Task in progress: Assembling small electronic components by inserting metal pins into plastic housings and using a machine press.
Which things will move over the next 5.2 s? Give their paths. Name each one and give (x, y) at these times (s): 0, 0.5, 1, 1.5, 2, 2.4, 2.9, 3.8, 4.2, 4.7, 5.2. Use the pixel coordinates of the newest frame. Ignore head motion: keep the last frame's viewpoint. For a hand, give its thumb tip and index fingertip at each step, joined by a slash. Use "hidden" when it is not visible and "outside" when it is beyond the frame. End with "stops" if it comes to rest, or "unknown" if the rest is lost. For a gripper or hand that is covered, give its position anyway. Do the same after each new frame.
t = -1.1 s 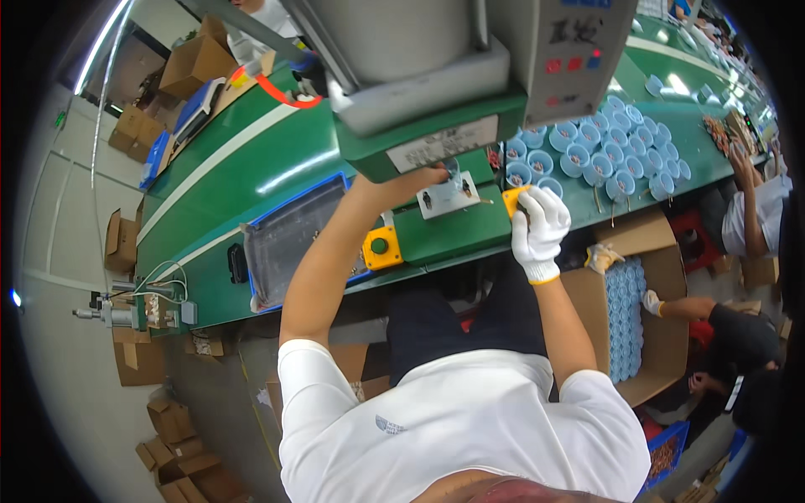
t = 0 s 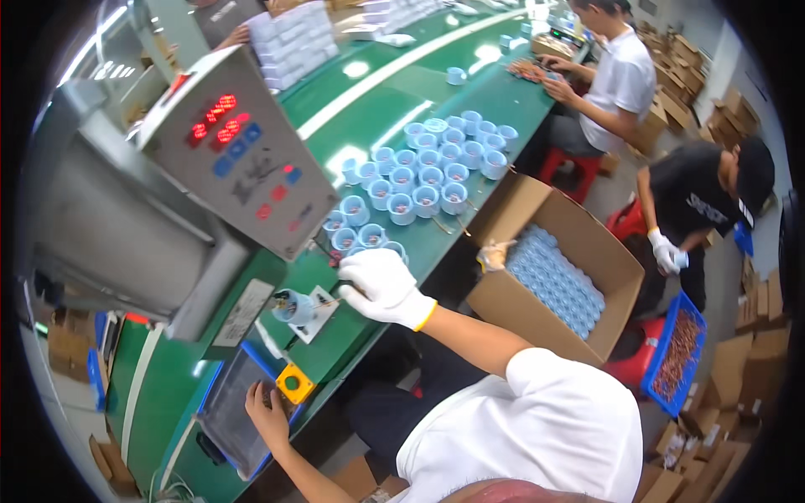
light blue plastic housing: (293, 307) (293, 307) (293, 307) (310, 295) (342, 288) (409, 247) hidden hidden hidden hidden hidden
light blue plastic housing: (394, 253) (394, 253) (394, 253) (394, 253) (394, 253) (394, 253) (394, 253) (394, 253) (394, 253) (308, 302) (295, 298)
left hand: (271, 392)/(259, 383) (282, 390)/(276, 384) (275, 388)/(272, 385) (274, 386)/(272, 383) (275, 389)/(273, 386) (272, 388)/(271, 386) (275, 390)/(272, 388) (277, 386)/(274, 385) (273, 390)/(272, 388) (262, 386)/(265, 386) (260, 387)/(265, 388)
right hand: (348, 288)/(351, 277) (359, 286)/(365, 283) (343, 306)/(340, 268) (333, 272)/(327, 256) (347, 294)/(336, 262) (394, 266)/(401, 214) (368, 193)/(371, 152) (428, 247)/(412, 236) (406, 262)/(400, 255) (308, 325)/(301, 275) (298, 317)/(288, 273)

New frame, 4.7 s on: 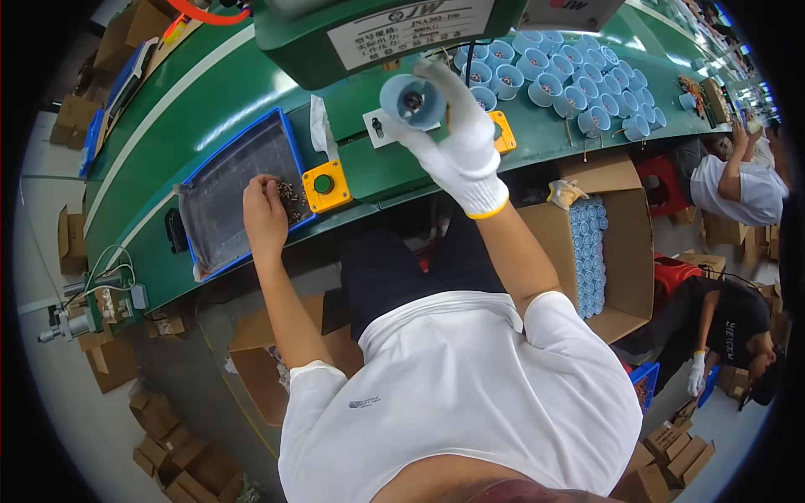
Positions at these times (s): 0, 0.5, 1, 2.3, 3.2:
light blue plastic housing: (411, 102) (396, 90) stops
left hand: (272, 180)/(274, 182) (270, 180)/(274, 184) (320, 186)/(319, 181) (338, 151)/(339, 148) (335, 152)/(336, 148)
right hand: (390, 129)/(422, 69) (380, 114)/(404, 59) (496, 126)/(496, 119) (563, 20)/(565, 18) (501, 7)/(502, 8)

